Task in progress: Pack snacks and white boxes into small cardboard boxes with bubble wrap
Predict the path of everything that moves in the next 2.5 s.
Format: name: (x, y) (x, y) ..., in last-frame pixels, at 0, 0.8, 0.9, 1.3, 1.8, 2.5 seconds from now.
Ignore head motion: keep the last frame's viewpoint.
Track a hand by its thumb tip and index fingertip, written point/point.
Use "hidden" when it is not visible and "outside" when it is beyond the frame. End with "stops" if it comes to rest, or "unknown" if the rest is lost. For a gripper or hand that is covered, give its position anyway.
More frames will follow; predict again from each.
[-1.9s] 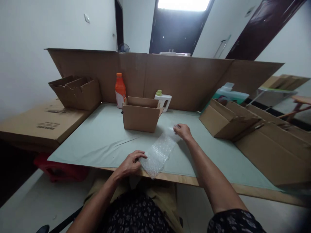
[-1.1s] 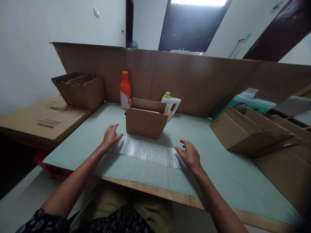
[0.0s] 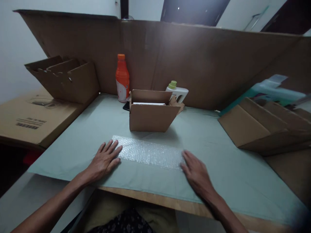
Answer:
bubble wrap strip: (147, 153) (160, 190) (157, 186) (149, 179) (146, 177) (150, 172)
left hand: (119, 157)/(123, 146) (134, 140)/(137, 140) (143, 136)/(147, 136) (133, 131)/(132, 120) (128, 117)/(129, 109) (110, 146)/(114, 139)
right hand: (180, 163)/(179, 154) (185, 220)/(177, 192) outside/(167, 217) outside/(148, 218) (154, 227)/(147, 214) (167, 209)/(159, 195)

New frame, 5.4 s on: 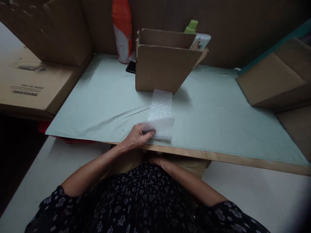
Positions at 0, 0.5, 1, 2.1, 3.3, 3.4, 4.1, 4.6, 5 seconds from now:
bubble wrap strip: (160, 116) (162, 116) (163, 116) (162, 118) (162, 124) (162, 124) (166, 125) (170, 124) (179, 105)
small cardboard box with white box inside: (164, 65) (164, 65) (164, 65) (164, 65) (164, 65) (164, 65) (164, 65) (170, 65) (164, 84)
left hand: (154, 131)/(151, 136) (153, 132)/(154, 136) (154, 126)/(154, 115) (155, 133)/(161, 130) (156, 129)/(159, 121) (155, 125)/(156, 116) (157, 128)/(159, 123) (158, 56)/(161, 57) (151, 79)/(155, 83)

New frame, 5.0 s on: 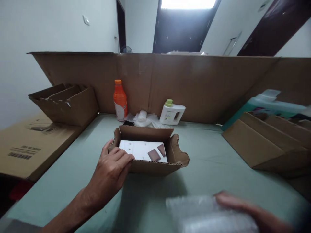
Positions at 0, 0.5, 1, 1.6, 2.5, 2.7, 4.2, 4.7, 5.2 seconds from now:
bubble wrap strip: (163, 177) (169, 148) (168, 146) (171, 146) (137, 141) (138, 147) hidden hidden hidden
small cardboard box with white box inside: (145, 155) (144, 154) (142, 153) (146, 155) (110, 152) (114, 157) (15, 126) (24, 124) (38, 126)
left hand: (129, 158)/(133, 161) (128, 156)/(134, 159) (128, 153)/(134, 154) (126, 157)/(129, 142) (93, 171)/(89, 161) (95, 171)/(93, 159) (24, 150)/outside unknown

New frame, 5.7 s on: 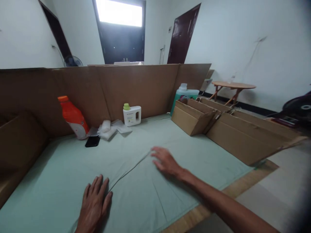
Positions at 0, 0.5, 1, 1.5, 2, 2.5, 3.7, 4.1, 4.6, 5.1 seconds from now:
small cardboard box with red snack bag inside: (191, 117) (189, 120) (125, 172) (118, 163) (124, 164) (119, 158) (113, 139) stops
bubble wrap strip: (122, 127) (122, 127) (122, 127) (122, 127) (120, 126) (129, 126) (155, 164) (144, 189) (145, 201) (151, 195)
left hand: (104, 194)/(105, 182) (109, 189)/(108, 178) (106, 204)/(98, 192) (100, 190)/(98, 183) (101, 192)/(102, 190) (100, 188)/(99, 178) (102, 165)/(94, 154) (117, 200)/(115, 188) (123, 206)/(120, 189) (137, 214)/(138, 200)
right hand: (155, 159)/(150, 155) (185, 116)/(191, 120) (164, 173)/(159, 152) (145, 176)/(141, 169) (117, 127)/(112, 125) (134, 124)/(136, 123) (144, 154)/(141, 148) (154, 178)/(149, 179) (157, 194)/(154, 196) (151, 148)/(153, 148)

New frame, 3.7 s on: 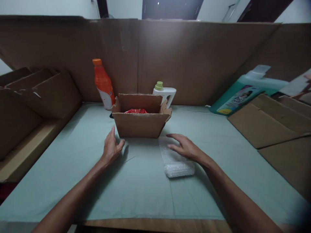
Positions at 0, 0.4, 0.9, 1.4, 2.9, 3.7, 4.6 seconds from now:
bubble wrap strip: (176, 159) (161, 180) (159, 190) (168, 189) (141, 181) (141, 181) (139, 188)
left hand: (123, 140)/(118, 128) (132, 177)/(131, 164) (137, 185)/(136, 168) (152, 203)/(153, 187) (119, 139)/(111, 122) (122, 125)/(116, 112) outside/(133, 217)
right hand: (168, 144)/(164, 137) (178, 177)/(172, 175) (177, 194)/(174, 195) (183, 143)/(183, 144) (162, 127)/(169, 118) (157, 126)/(159, 118) (165, 232)/(146, 211)

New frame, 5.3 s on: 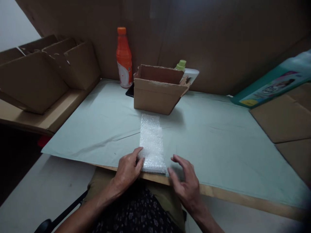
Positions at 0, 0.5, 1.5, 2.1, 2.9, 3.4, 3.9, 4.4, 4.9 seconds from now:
small cardboard box with red snack bag inside: (158, 91) (158, 91) (158, 91) (158, 91) (161, 86) (159, 84) (164, 93) (150, 99) (59, 91)
bubble wrap strip: (152, 145) (149, 148) (149, 139) (150, 154) (182, 84) (173, 87) (176, 87) (164, 91) (73, 75)
left hand: (141, 158)/(142, 149) (142, 167)/(147, 156) (138, 148)/(133, 135) (150, 152)/(149, 146) (152, 93)/(157, 95) (149, 91)/(153, 81) (150, 98)/(145, 90) (124, 114)/(119, 103) (49, 111)/(38, 102)
right hand: (169, 168)/(169, 158) (160, 165)/(155, 160) (155, 149)/(151, 142) (155, 153)/(151, 147) (181, 74)/(188, 77) (177, 82)/(175, 78) (172, 103)/(176, 101) (160, 109)/(165, 107) (88, 92)/(87, 82)

